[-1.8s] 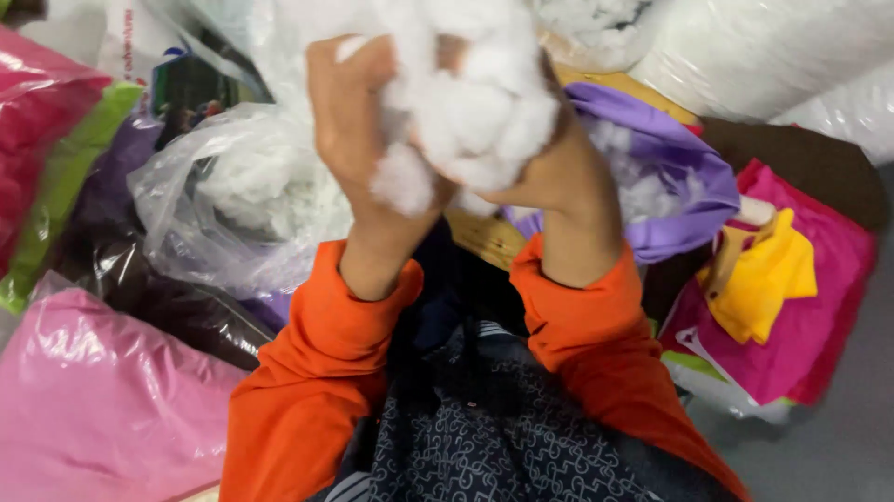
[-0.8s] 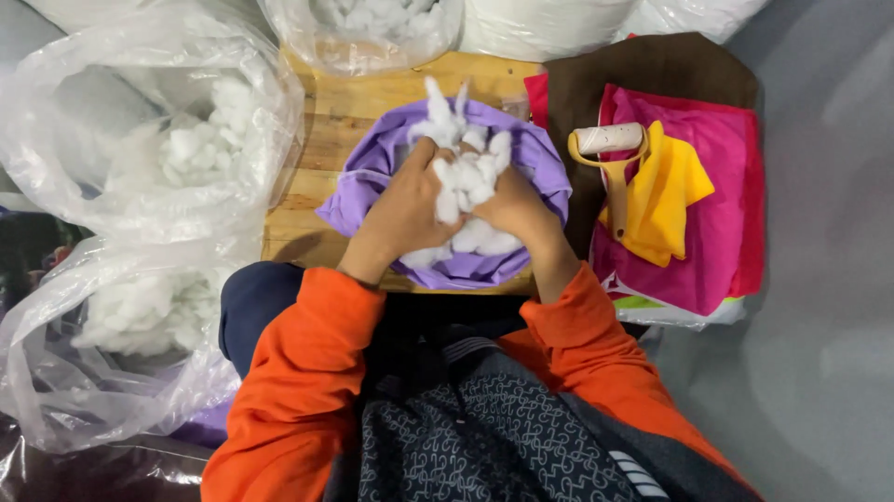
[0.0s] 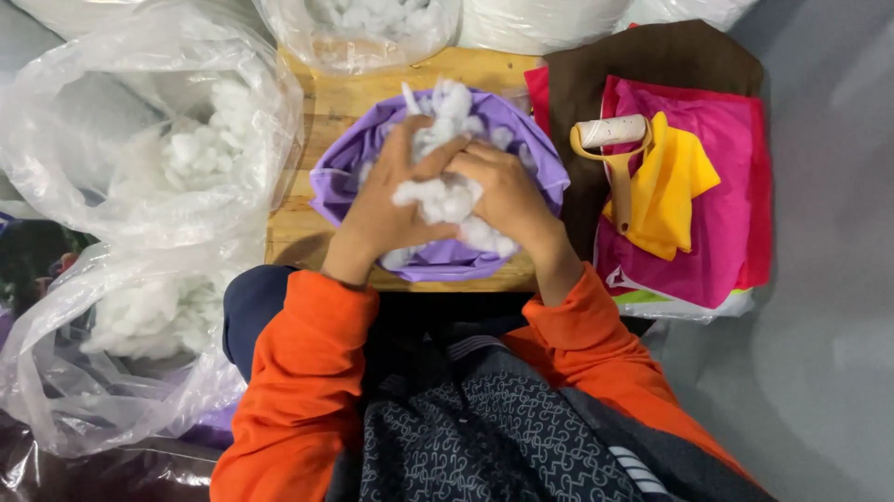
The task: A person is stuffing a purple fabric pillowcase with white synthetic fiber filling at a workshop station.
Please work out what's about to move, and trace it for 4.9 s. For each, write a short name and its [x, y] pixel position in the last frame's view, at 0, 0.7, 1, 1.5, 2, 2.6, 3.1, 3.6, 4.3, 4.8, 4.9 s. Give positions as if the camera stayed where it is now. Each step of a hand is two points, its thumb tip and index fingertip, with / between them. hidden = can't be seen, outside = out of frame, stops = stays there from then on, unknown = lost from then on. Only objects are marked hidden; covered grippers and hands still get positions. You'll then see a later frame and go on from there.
purple fabric pillowcase: [439, 184] [436, 187] [425, 197] [431, 197] [426, 188] [433, 190] [440, 185] [445, 211] [437, 190] stops
clump of white fiber filling: [444, 179] [437, 174] [424, 186] hidden hidden hidden hidden hidden hidden hidden hidden
left hand: [460, 231]/[453, 136] [407, 213]/[413, 179] [389, 208]/[389, 183] [395, 224]/[399, 178] [372, 220]/[355, 198] [389, 230]/[414, 173] [446, 232]/[440, 142] [400, 215]/[417, 179] [416, 245]/[424, 165] [407, 213]/[403, 144] [403, 206]/[405, 142]
right hand: [456, 188]/[449, 175] [471, 193]/[461, 170] [447, 230]/[437, 203] [499, 203]/[490, 196] [487, 192]/[490, 192] [419, 229]/[420, 215] [468, 188]/[456, 160] [489, 215]/[476, 176] [428, 231]/[420, 203] [496, 185]/[486, 169] [496, 192]/[485, 177]

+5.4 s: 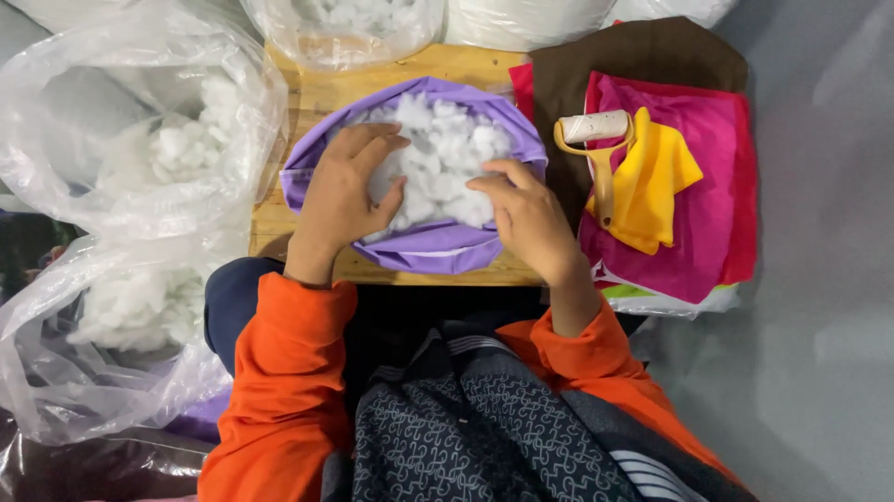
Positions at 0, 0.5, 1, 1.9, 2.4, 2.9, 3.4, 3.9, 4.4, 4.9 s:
left hand: [402, 183]/[407, 145] [403, 180]/[404, 143] [399, 181]/[399, 143] [385, 207]/[388, 152] [403, 199]/[412, 147] [397, 212]/[409, 127] [416, 208]/[409, 154] [405, 222]/[390, 178] [374, 254]/[336, 229] [338, 199]/[282, 184]
right hand: [494, 197]/[471, 190] [469, 198]/[464, 183] [455, 215]/[445, 194] [456, 190]/[449, 157] [440, 193]/[440, 172] [420, 202]/[415, 161] [432, 223]/[417, 190] [437, 206]/[427, 170] [431, 182]/[421, 147] [398, 199]/[377, 158]

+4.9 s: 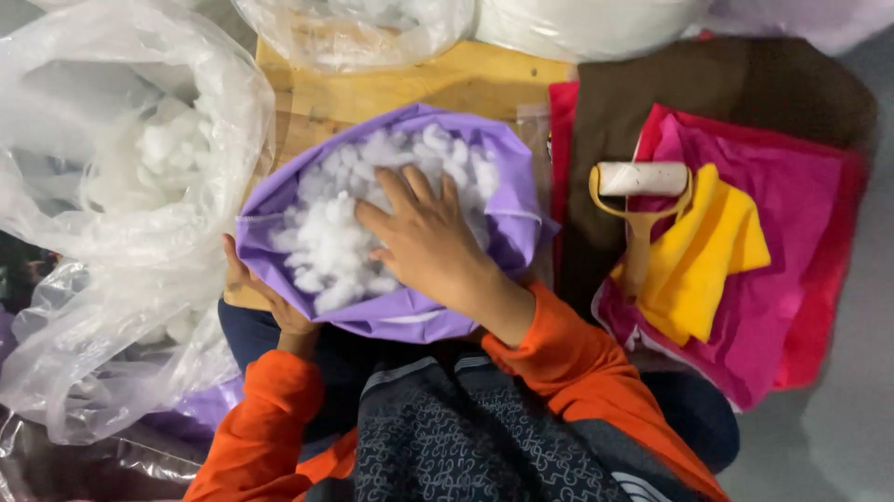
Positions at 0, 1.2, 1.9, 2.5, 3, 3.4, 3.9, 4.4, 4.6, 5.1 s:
purple fabric pillowcase: [394, 223] [394, 223] [394, 223] [407, 219] [407, 230] [391, 271] [391, 271] [376, 251] [391, 243] [378, 235]
left hand: [313, 246]/[246, 234] [237, 253]/[215, 261] [251, 265]/[224, 278] [343, 213]/[350, 212] [389, 236]/[387, 206] [396, 263]/[416, 226] [316, 282]/[276, 251] [236, 214]/[240, 203] [278, 210]/[269, 198] [391, 297]/[390, 259]
right hand: [379, 256]/[356, 209] [368, 232]/[355, 190] [385, 250]/[370, 209] [440, 249]/[448, 216] [414, 241]/[417, 213] [434, 252]/[428, 229] [412, 280]/[410, 244] [376, 263]/[360, 224] [358, 274]/[355, 255] [491, 223]/[519, 198]

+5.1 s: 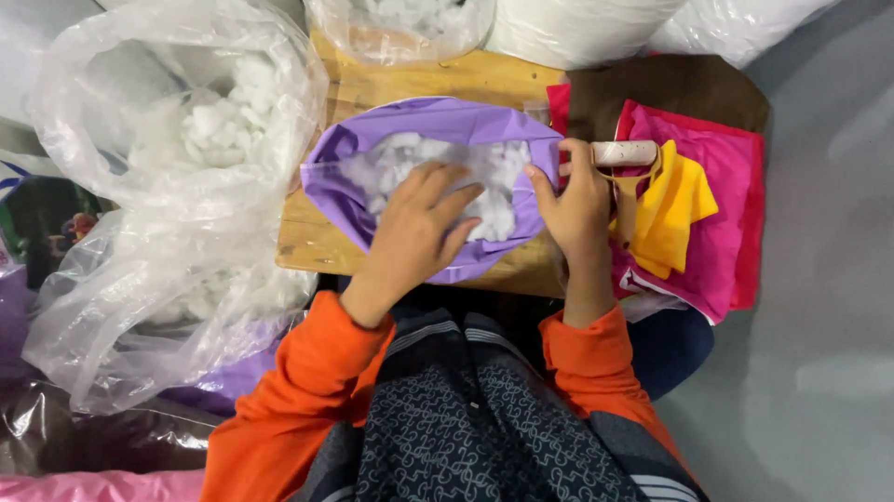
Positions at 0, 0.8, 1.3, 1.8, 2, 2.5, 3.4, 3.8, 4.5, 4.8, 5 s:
purple fabric pillowcase: [434, 187] [456, 169] stops
clump of white fiber filling: hidden hidden hidden hidden hidden hidden hidden [198, 281] [358, 230] [446, 153] [438, 152]
clear plastic bag of fiber filling: [165, 300] [165, 300] [165, 300] [183, 284] [146, 290] [198, 288] [208, 254] [195, 269] [178, 301] stops
left hand: [469, 217]/[476, 181] [426, 191]/[432, 159] [320, 252]/[309, 233] [255, 330]/[250, 313] [207, 362]/[207, 353] [291, 390]/[294, 348] [199, 255]/[178, 251] [208, 286]/[201, 285] [383, 258]/[376, 230] [435, 160]/[432, 139] [386, 149]/[378, 107]
right hand: [532, 171]/[557, 149] [471, 185]/[470, 157] [434, 226]/[437, 219] [228, 274]/[222, 274] [221, 238]/[211, 237] [264, 188]/[242, 196] [199, 290]/[197, 286] [215, 298]/[211, 258] [359, 240]/[365, 214] [453, 163]/[472, 141] [494, 143]/[513, 121]

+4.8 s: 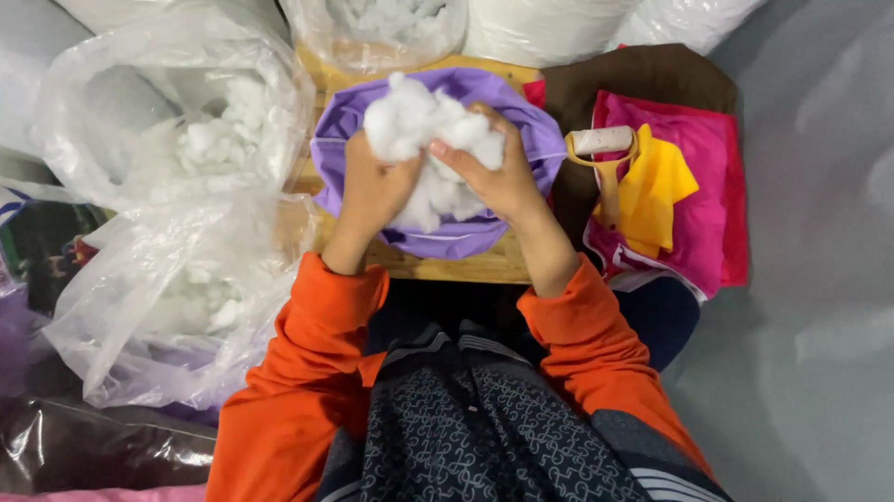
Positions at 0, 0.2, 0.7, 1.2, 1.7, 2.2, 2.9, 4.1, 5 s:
clump of white fiber filling: [426, 139] [419, 141] [439, 163] [412, 143] [428, 122] [427, 160] [363, 149] [413, 135] [443, 138]
left hand: [417, 149]/[413, 131] [370, 140]/[360, 104] [445, 153]/[429, 139] [404, 135]/[403, 106] [359, 148]/[357, 105] [433, 200]/[421, 142] [377, 149]/[369, 125] [389, 145]/[377, 115] [439, 221]/[396, 92]
right hand: [432, 146]/[449, 124] [471, 127]/[488, 107] [472, 140]/[472, 122] [430, 191]/[440, 128] [533, 135]/[526, 102] [457, 181]/[457, 148] [488, 158]/[470, 130] [504, 127]/[504, 103] [469, 166]/[485, 108]

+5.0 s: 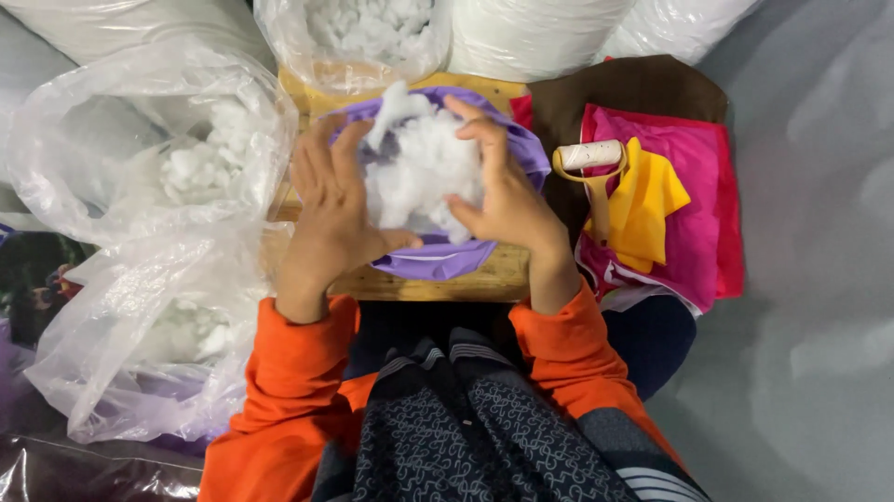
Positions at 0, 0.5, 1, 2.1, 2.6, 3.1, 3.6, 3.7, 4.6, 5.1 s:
purple fabric pillowcase: [423, 183] [419, 184] [412, 188] [417, 188] [419, 178] [444, 182] [448, 204] [455, 210] [429, 148] [426, 147]
clump of white fiber filling: [423, 165] [415, 177] [406, 171] hidden hidden hidden hidden hidden hidden hidden
left hand: [422, 247]/[373, 121] [350, 177]/[375, 147] [347, 204]/[353, 175] [406, 207]/[411, 183] [310, 194]/[325, 195] [320, 167]/[352, 168] [342, 162]/[350, 159] [329, 165]/[340, 157] [165, 66]/[138, 33] [346, 260]/[328, 250]
right hand: [451, 191]/[464, 135] [487, 167]/[468, 156] [469, 186]/[461, 167] [432, 193]/[429, 184] [527, 165]/[513, 164] [545, 168]/[521, 174] [575, 190]/[557, 170] [586, 183]/[570, 161] [679, 22]/[688, 63] [580, 211]/[576, 202]

